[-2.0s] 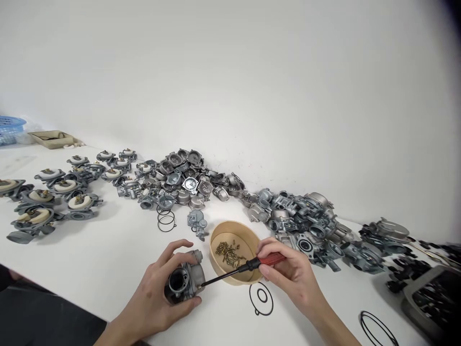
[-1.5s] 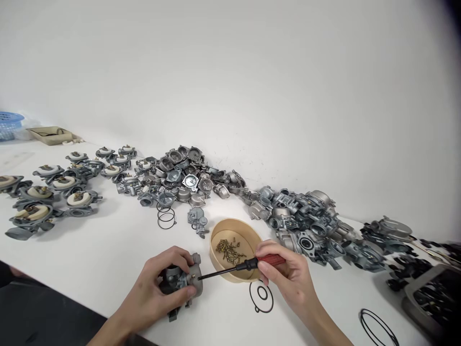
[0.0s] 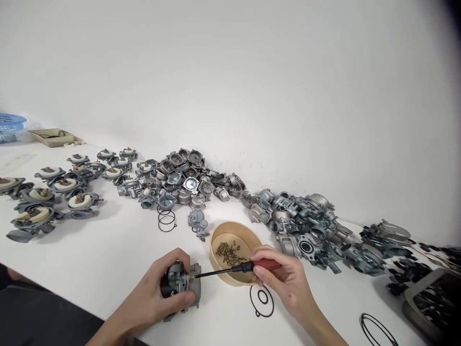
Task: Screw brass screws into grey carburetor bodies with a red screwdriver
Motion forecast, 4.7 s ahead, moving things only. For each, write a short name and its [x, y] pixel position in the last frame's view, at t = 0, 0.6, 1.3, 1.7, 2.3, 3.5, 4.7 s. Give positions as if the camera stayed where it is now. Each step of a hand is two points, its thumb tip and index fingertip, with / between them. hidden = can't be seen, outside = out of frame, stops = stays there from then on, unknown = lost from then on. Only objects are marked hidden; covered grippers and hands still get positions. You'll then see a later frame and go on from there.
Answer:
left hand: [193, 286]/[185, 276] [193, 285]/[183, 278] [193, 287]/[184, 279] [192, 289]/[184, 279] [189, 292]/[184, 280] [189, 286]/[183, 275] [189, 300]/[189, 261]
right hand: [254, 266]/[250, 261] [253, 269]/[248, 261] [254, 268]/[250, 262] [253, 271]/[248, 264] [257, 271]/[251, 271] [261, 272]/[254, 271] [255, 264]/[252, 267]

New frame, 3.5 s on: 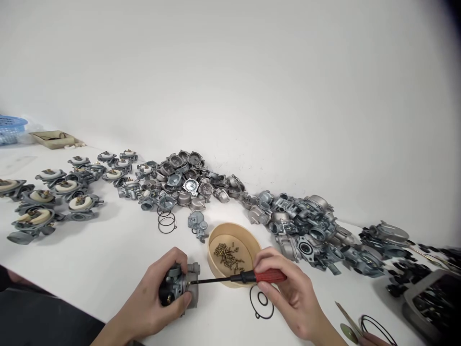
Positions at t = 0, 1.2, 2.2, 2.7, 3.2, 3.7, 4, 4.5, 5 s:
left hand: [189, 288]/[183, 277] [189, 302]/[189, 263] [188, 305]/[189, 269] [185, 309]/[186, 270] [187, 312]/[186, 270] stops
right hand: [261, 274]/[253, 273] [254, 266]/[252, 269] [256, 271]/[248, 267] [253, 263]/[249, 273] [259, 266]/[249, 269] stops

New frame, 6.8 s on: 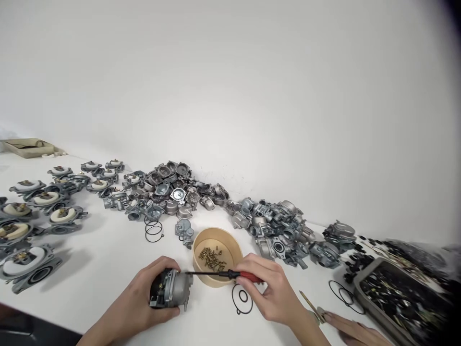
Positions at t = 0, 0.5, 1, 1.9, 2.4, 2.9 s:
red-handled screwdriver: [233, 274] [212, 306] [200, 285] [196, 282] stops
grey carburetor with bowl cover: [171, 289] [156, 262] [167, 285] [261, 316] [330, 264] [322, 258]
left hand: [171, 306]/[179, 273] [169, 268]/[158, 248] [178, 294]/[172, 265] [200, 345]/[208, 299] [178, 290]/[184, 280] [178, 289]/[185, 279]
right hand: [243, 276]/[236, 274] [221, 317]/[215, 316] [209, 299]/[201, 279] [249, 316]/[264, 284] [320, 267]/[329, 254] [314, 263]/[322, 251]

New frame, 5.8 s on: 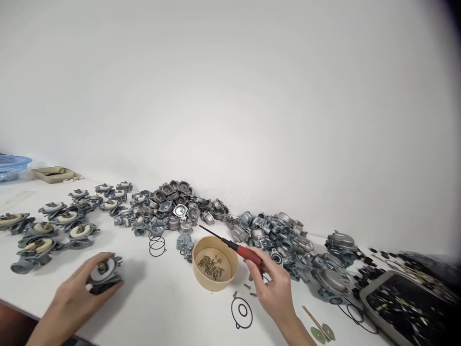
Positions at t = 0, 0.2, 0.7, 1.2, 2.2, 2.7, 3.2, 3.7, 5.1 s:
red-handled screwdriver: [233, 246] [225, 248] [223, 254] [224, 253] [237, 267] [231, 269] [229, 270] [231, 268] [200, 297]
grey carburetor body with white float: [105, 273] [159, 276] [178, 285] [177, 283] [179, 287] [178, 287] [178, 288] [178, 289] [176, 286]
left hand: [113, 273]/[109, 254] [165, 283]/[164, 258] [181, 303]/[185, 272] [179, 306]/[182, 275] [176, 275]/[181, 278] [174, 276]/[182, 280] [175, 276]/[182, 281] [179, 292]/[186, 283] [186, 300]/[183, 284]
right hand: [248, 260]/[244, 250] [242, 260]/[236, 252] [239, 262]/[234, 254] [241, 261]/[236, 254] [254, 254]/[247, 258] [248, 256]/[242, 260] [247, 258]/[240, 261] [248, 256]/[241, 259] [198, 332]/[199, 321]

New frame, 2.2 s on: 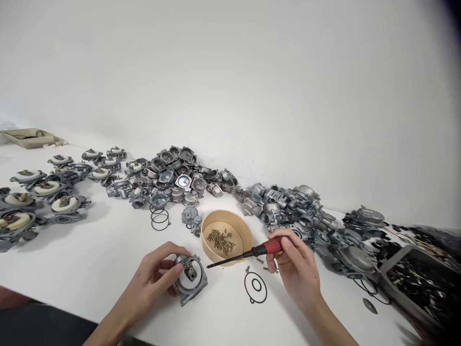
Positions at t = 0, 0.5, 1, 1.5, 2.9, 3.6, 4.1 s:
red-handled screwdriver: [259, 250] [250, 251] [247, 251] [249, 249] [209, 284] [190, 325] [190, 325]
left hand: [184, 257]/[190, 257] [182, 259]/[191, 261] [183, 258]/[191, 260] [188, 275]/[196, 263] [199, 286]/[193, 265] [193, 292]/[196, 267] [195, 288]/[195, 267]
right hand: [283, 236]/[271, 239] [275, 239]/[263, 240] [272, 240]/[260, 241] [274, 238]/[262, 239] [212, 314]/[212, 300] [219, 189]/[223, 190] [209, 186]/[214, 183]

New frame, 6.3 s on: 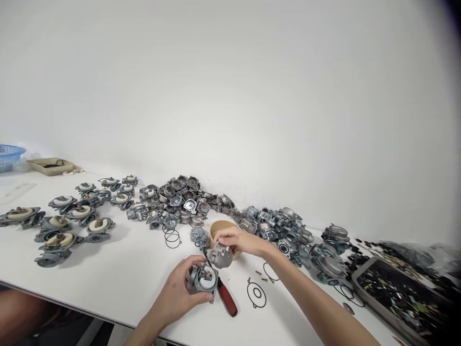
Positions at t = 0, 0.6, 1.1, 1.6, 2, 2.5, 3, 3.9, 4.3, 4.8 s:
red-handled screwdriver: [220, 284] [220, 284] [220, 284] [220, 284] [220, 284] [220, 284] [244, 257] [279, 229] [278, 229] [283, 226]
grey metal float bowl cover: [220, 255] [216, 270] [214, 276] [211, 272] [208, 274] [209, 274] [212, 273] stops
left hand: [209, 294]/[205, 263] [209, 292]/[206, 270] [208, 295]/[205, 268] [209, 293]/[203, 273] [209, 293]/[199, 265] [211, 291]/[201, 254] [209, 289]/[202, 253] [212, 287]/[200, 255] stops
right hand: [216, 242]/[216, 247] [214, 259]/[209, 257] [214, 259]/[214, 274] [214, 253]/[217, 269] [210, 258]/[214, 272] [228, 263]/[230, 276] [241, 267]/[237, 268] [269, 226]/[277, 236] [270, 226]/[279, 235] [271, 225]/[284, 238]

